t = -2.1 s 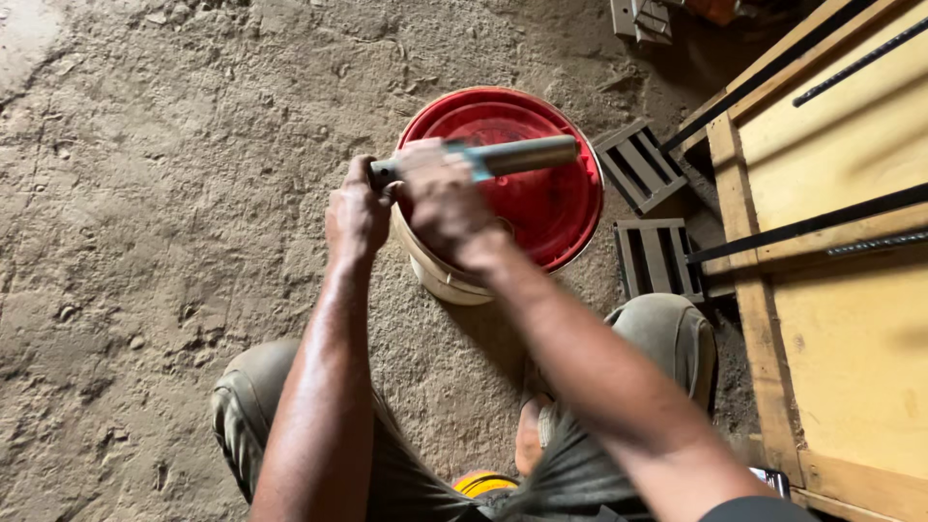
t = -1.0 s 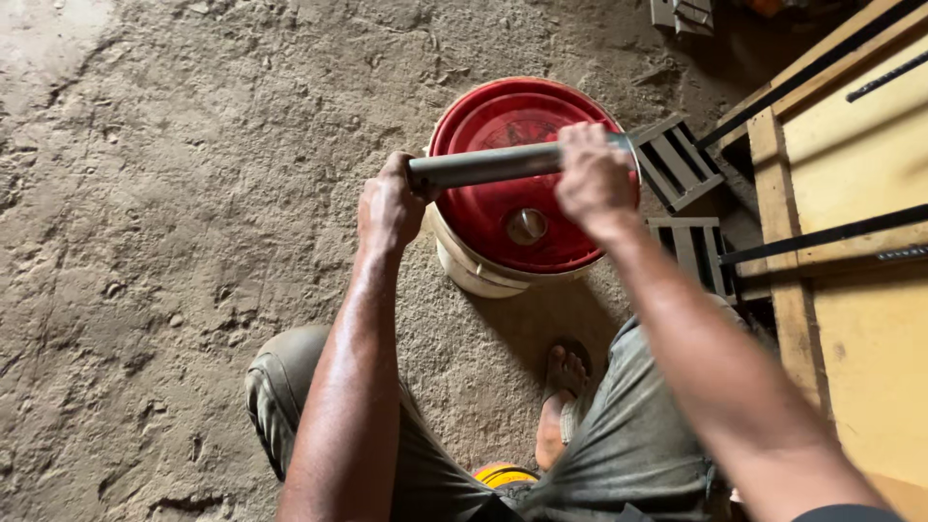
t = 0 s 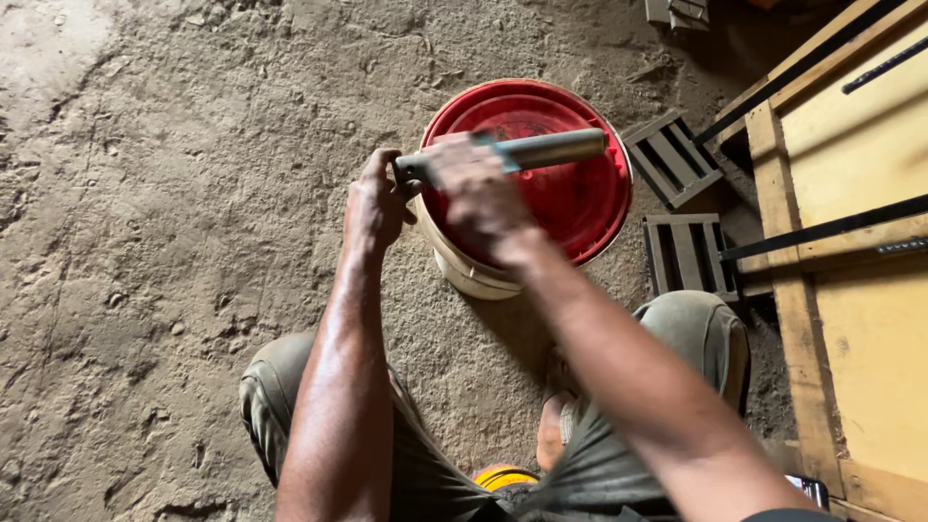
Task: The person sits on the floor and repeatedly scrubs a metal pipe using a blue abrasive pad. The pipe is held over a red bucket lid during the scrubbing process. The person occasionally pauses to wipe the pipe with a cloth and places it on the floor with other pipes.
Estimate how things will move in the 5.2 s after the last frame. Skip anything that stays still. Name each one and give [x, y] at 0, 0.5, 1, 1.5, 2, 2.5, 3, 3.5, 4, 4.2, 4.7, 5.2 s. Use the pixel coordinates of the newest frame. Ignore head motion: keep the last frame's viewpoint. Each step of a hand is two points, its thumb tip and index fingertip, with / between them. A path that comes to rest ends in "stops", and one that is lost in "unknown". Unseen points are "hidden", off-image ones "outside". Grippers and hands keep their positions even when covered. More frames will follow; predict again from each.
blue abrasive pad: [496, 152] [462, 157] [535, 150] [580, 138] [574, 135] [508, 143] [450, 154] [551, 142] [627, 141] [491, 148] [608, 144] [626, 144]
right hand: [448, 154]/[444, 143] [428, 156]/[425, 162] [481, 146]/[477, 155] [515, 145]/[513, 132] [521, 131]/[522, 143] [469, 148]/[471, 150] [413, 162]/[405, 147] [505, 154]/[499, 154] [573, 130]/[568, 124] [463, 148]/[455, 147] [558, 138]/[552, 135] [570, 132]/[564, 132]

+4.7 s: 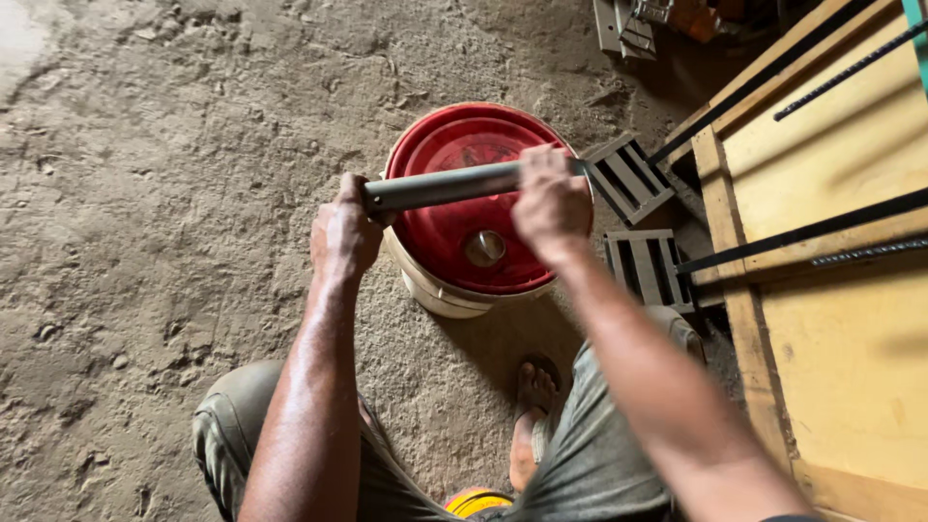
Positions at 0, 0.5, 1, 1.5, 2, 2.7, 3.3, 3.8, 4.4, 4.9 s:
gray metal pipe: [467, 183] [469, 184] [465, 181] [474, 178] [466, 181] [468, 173] [470, 174] [466, 159] [443, 154] [414, 150]
blue abrasive pad: [576, 167] [592, 167] [496, 169] [431, 176] [498, 172] [454, 170] [526, 161] [503, 154] [450, 158] [405, 162]
left hand: [389, 202]/[368, 191] [389, 204]/[362, 189] [383, 206]/[362, 178] [370, 198]/[364, 168] [376, 201]/[360, 170] [383, 204]/[372, 173] [387, 198]/[363, 169] [381, 184]/[355, 155] [386, 173]/[360, 156] [390, 169]/[371, 161]
right hand: [528, 162]/[522, 159] [539, 157]/[533, 156] [445, 171]/[445, 163] [400, 185]/[394, 173] [452, 170]/[453, 178] [432, 194]/[426, 170] [478, 164]/[483, 172] [442, 194]/[473, 160] [376, 194]/[408, 172] [352, 193]/[381, 175]

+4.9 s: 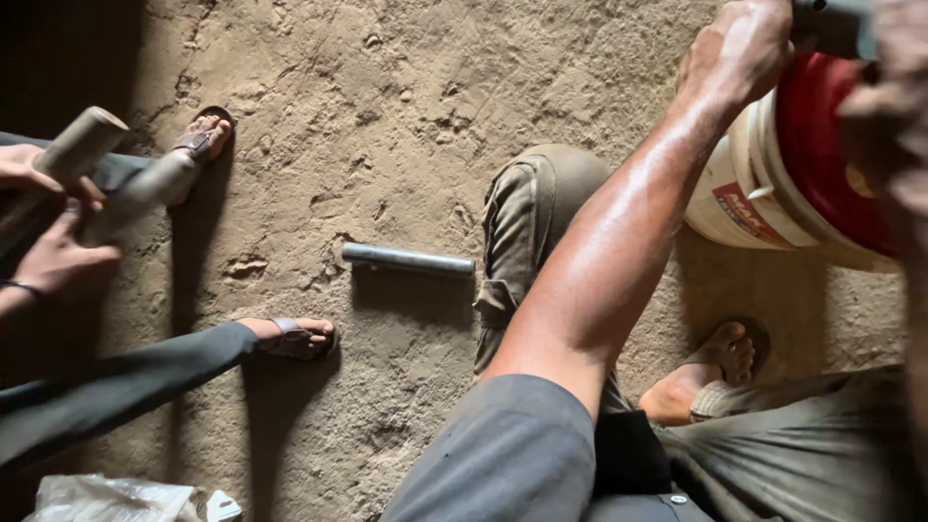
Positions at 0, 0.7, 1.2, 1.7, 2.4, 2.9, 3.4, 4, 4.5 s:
gray metal pipe: [856, 29] [839, 27] [859, 27] [871, 25] [859, 66] [868, 89] [863, 93] [873, 86] [873, 88]
blue abrasive pad: [870, 32] [863, 36] hidden hidden hidden outside [842, 47] [826, 27] [815, 41]
left hand: [797, 40]/[774, 18] [808, 36]/[783, 17] [807, 27]/[783, 11] [811, 29]/[794, 14] [727, 32]/[727, 20] [730, 63]/[733, 14] [727, 57]/[725, 22] [716, 38]/[732, 23] [718, 25]/[725, 25]

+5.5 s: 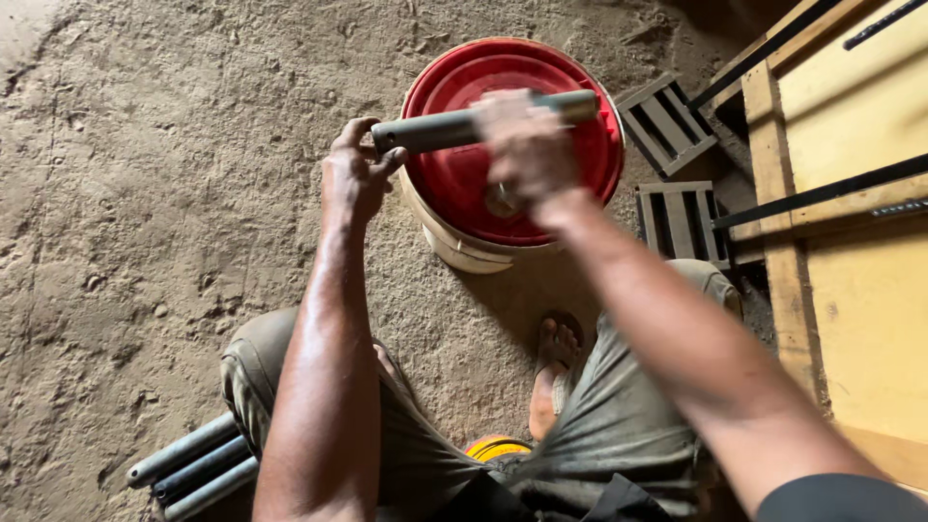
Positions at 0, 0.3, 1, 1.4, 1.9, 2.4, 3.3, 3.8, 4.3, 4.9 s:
blue abrasive pad: [544, 104] [577, 99] [560, 97] [561, 98] [460, 111] [439, 126] [591, 94] [468, 118] [427, 117] [432, 110]
left hand: [401, 153]/[375, 121] [392, 148]/[371, 121] [398, 148]/[374, 122] [402, 152]/[379, 120] [382, 146]/[375, 120] [384, 150]/[376, 121] [397, 149]/[377, 119] [388, 151]/[375, 127] [375, 136]/[378, 133] [378, 142]/[379, 131]
right hand: [495, 103]/[497, 109] [510, 107]/[502, 108] [502, 99]/[501, 108] [520, 99]/[514, 104] [408, 114]/[411, 111] [406, 139]/[399, 120] [551, 90]/[543, 95] [413, 122]/[424, 125] [388, 136]/[376, 123] [391, 149]/[375, 118]

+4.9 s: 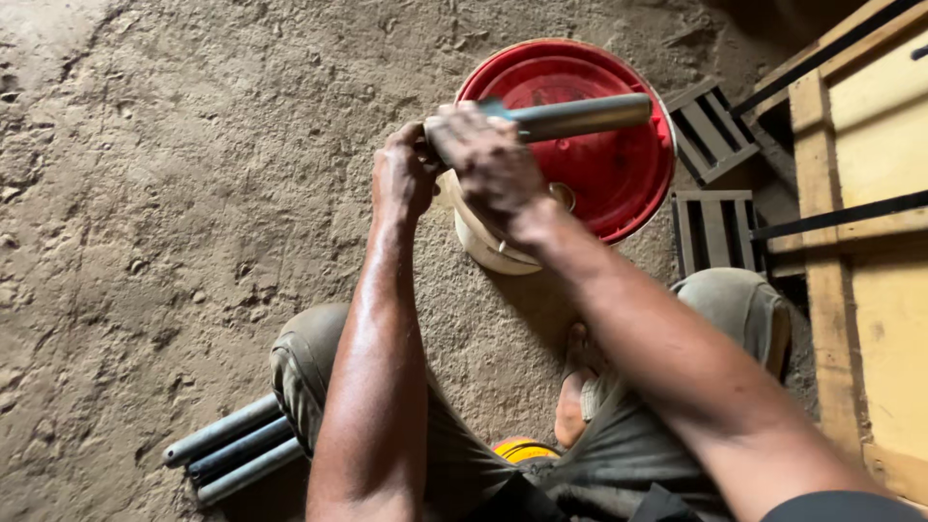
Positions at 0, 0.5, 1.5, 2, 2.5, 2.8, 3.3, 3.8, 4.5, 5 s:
blue abrasive pad: [494, 112] [493, 124] [683, 110] [638, 105] [530, 113] [640, 109] [685, 108] [596, 115] [635, 112] [530, 127]
left hand: [431, 141]/[431, 131] [439, 150]/[431, 129] [440, 150]/[427, 136] [450, 152]/[427, 140] [437, 144]/[435, 136] [451, 151]/[439, 129] [453, 158]/[436, 134] [455, 164]/[436, 144] [455, 166]/[434, 149] [444, 163]/[434, 147]
right hand: [451, 149]/[437, 118] [466, 140]/[440, 126] [647, 109]/[630, 93] [588, 103]/[578, 102] [506, 110]/[492, 101] [588, 115]/[587, 94] [632, 96]/[621, 91] [549, 128]/[544, 113] [587, 110]/[574, 120] [479, 130]/[478, 127]

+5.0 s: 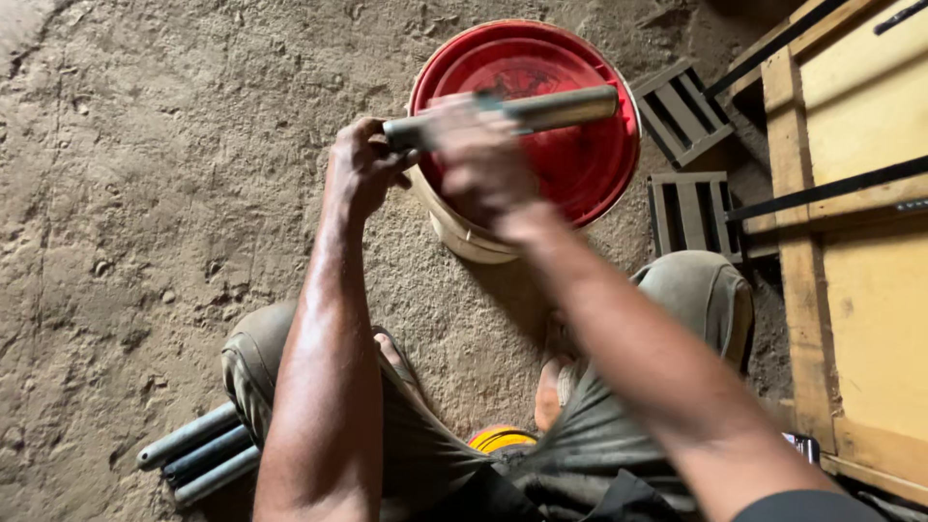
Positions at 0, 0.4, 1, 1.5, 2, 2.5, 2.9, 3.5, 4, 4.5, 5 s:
blue abrasive pad: [492, 106] [467, 107] [508, 99] [617, 89] [652, 85] [532, 91] [477, 103] [506, 98] [633, 90] [620, 83] [547, 82]
left hand: [407, 146]/[396, 130] [414, 145]/[400, 125] [411, 141]/[404, 129] [415, 139]/[397, 122] [417, 146]/[406, 130] [417, 144]/[405, 128] [413, 140]/[403, 129] [416, 136]/[403, 125] [420, 138]/[404, 126] [417, 130]/[399, 118] [406, 127]/[387, 96]
right hand: [438, 110]/[439, 107] [411, 117]/[414, 103] [433, 110]/[435, 110] [561, 83]/[559, 82] [594, 79]/[614, 57] [480, 91]/[473, 93] [465, 106]/[463, 103] [467, 109]/[460, 95] [589, 70]/[583, 65] [561, 91]/[557, 67] [491, 82]/[488, 72]

